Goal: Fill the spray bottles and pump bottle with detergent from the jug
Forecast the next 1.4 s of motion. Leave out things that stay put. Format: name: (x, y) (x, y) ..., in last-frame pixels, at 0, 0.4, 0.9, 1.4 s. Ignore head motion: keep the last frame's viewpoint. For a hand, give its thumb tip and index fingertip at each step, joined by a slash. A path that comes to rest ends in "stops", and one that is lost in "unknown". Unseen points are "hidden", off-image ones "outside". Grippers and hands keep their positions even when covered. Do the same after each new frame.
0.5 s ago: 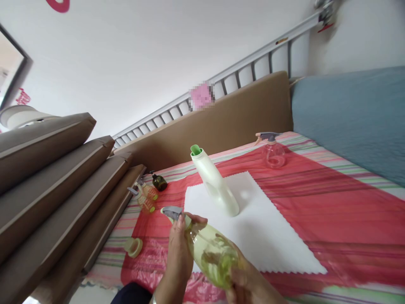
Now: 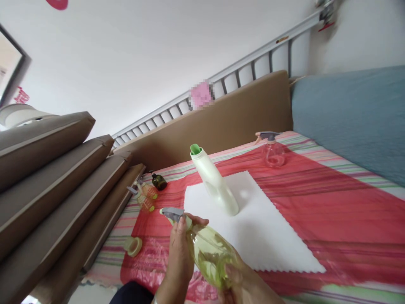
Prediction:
right hand: (225, 252)/(210, 243) (227, 239)/(206, 262) (230, 244)/(209, 250) (229, 240)/(205, 254)

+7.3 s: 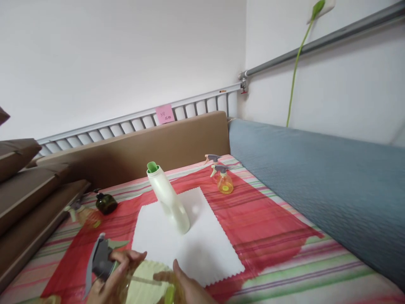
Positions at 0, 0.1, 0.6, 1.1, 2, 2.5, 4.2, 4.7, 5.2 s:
ribbed yellow spray bottle: (148, 284) (145, 286) (141, 291) (150, 289) (161, 266) (140, 276) hidden (141, 287) (142, 289)
grey trigger spray head with tube: (101, 258) (98, 260) (89, 270) (99, 266) (114, 265) (109, 271) hidden (135, 262) (137, 263)
pale green detergent jug: (169, 199) (169, 199) (169, 199) (169, 199) (169, 199) (169, 199) (193, 270) (194, 272) (195, 265)
left hand: (126, 260)/(122, 263) (124, 262)/(120, 263) (109, 259)/(115, 265) (116, 254)/(121, 260) (128, 254)/(136, 245) (130, 264)/(129, 253) unknown
right hand: (178, 265)/(157, 271) (172, 283)/(159, 267) (171, 296)/(164, 263) (174, 268)/(161, 265) (172, 281)/(176, 249) (147, 296)/(156, 254) (178, 256)/(191, 244) (176, 273)/(185, 251) (177, 265)/(184, 243)

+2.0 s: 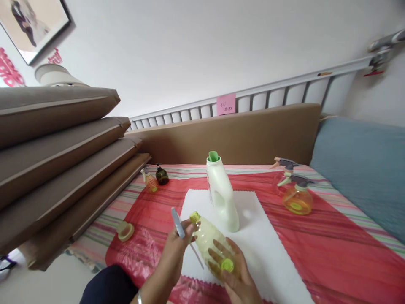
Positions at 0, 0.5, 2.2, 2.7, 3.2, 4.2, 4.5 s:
ribbed yellow spray bottle: (214, 247) (191, 244) hidden (185, 254) stops
grey trigger spray head with tube: (178, 224) (173, 226) hidden (186, 230) (188, 232) stops
pale green detergent jug: (222, 193) (222, 193) (257, 272) (261, 274) (265, 269) (269, 262) (270, 262)
left hand: (192, 222)/(194, 217) (190, 230)/(187, 221) unknown
right hand: (228, 267)/(228, 240) (195, 262)/(204, 233) (248, 249)/(259, 245) (244, 264)/(250, 248) (245, 257)/(253, 240) (244, 252)/(247, 230) (242, 251)/(242, 225)

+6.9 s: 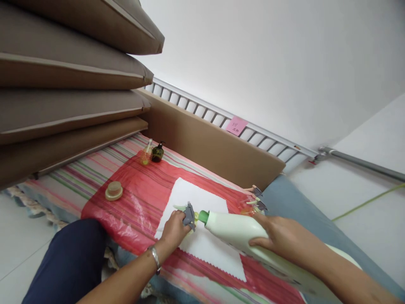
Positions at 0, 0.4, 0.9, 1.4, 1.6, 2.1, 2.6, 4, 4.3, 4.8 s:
ribbed yellow spray bottle: (189, 231) (184, 229) (187, 225) (194, 226) (194, 226) (194, 226) (194, 226) (194, 222) (211, 228) (216, 232)
grey trigger spray head with tube: (189, 215) (184, 211) (181, 210) (174, 202) (191, 178) (211, 184) (193, 206) (177, 192) (188, 197) (198, 197)
pale green detergent jug: (265, 247) (252, 255) (233, 211) (228, 211) stops
left hand: (190, 224)/(187, 224) (189, 220)/(188, 215) (191, 219)/(188, 208) (186, 210)/(181, 199) (207, 187)/(201, 176) (224, 189)/(219, 183) (205, 210)/(202, 208) (186, 193)/(188, 198) (196, 198)/(199, 203) (207, 201)/(207, 206)
right hand: (252, 238)/(253, 229) (246, 234)/(247, 226) (241, 214)/(243, 221) (242, 222)/(239, 219) (263, 233)/(257, 224) (258, 240)/(252, 231) (234, 246)/(232, 240) (189, 235)/(200, 209) (211, 237)/(218, 220) (231, 236)/(213, 221)

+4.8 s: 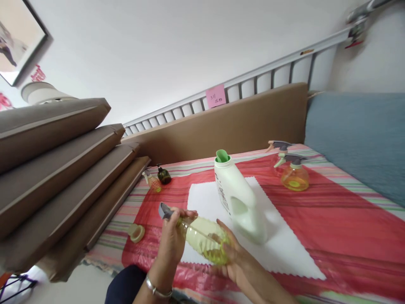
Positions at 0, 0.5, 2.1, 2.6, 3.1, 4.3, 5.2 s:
ribbed yellow spray bottle: (206, 239) (202, 244) (200, 246) (195, 248) (197, 253) (205, 280) (309, 197)
grey trigger spray head with tube: (166, 212) (159, 216) (162, 215) (164, 215) (166, 214) (200, 255) (323, 178)
left hand: (180, 209)/(183, 215) (172, 212)/(176, 219) (177, 212)/(181, 219) unknown
right hand: (224, 236)/(216, 222) (216, 247)/(207, 232) (218, 241)/(204, 236) (218, 256)/(199, 238) (218, 238)/(196, 253) (199, 264)/(200, 269) (321, 177)/(321, 172)

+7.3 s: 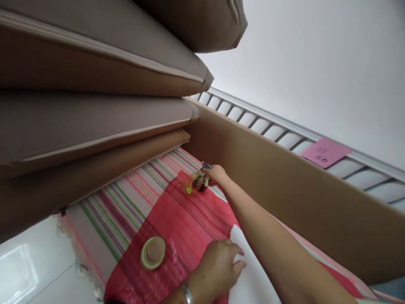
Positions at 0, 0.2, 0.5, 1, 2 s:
clear orange-tinted spray bottle: (196, 182) (211, 195) (245, 276) outside (237, 297)
left hand: (245, 264)/(246, 255) (240, 245)/(248, 249) (262, 280)/(255, 248) (254, 263)/(251, 242) (253, 269)/(246, 254)
right hand: (201, 169)/(203, 171) (228, 181)/(228, 185) (273, 265)/(271, 272) outside/(257, 276) outside/(250, 272)

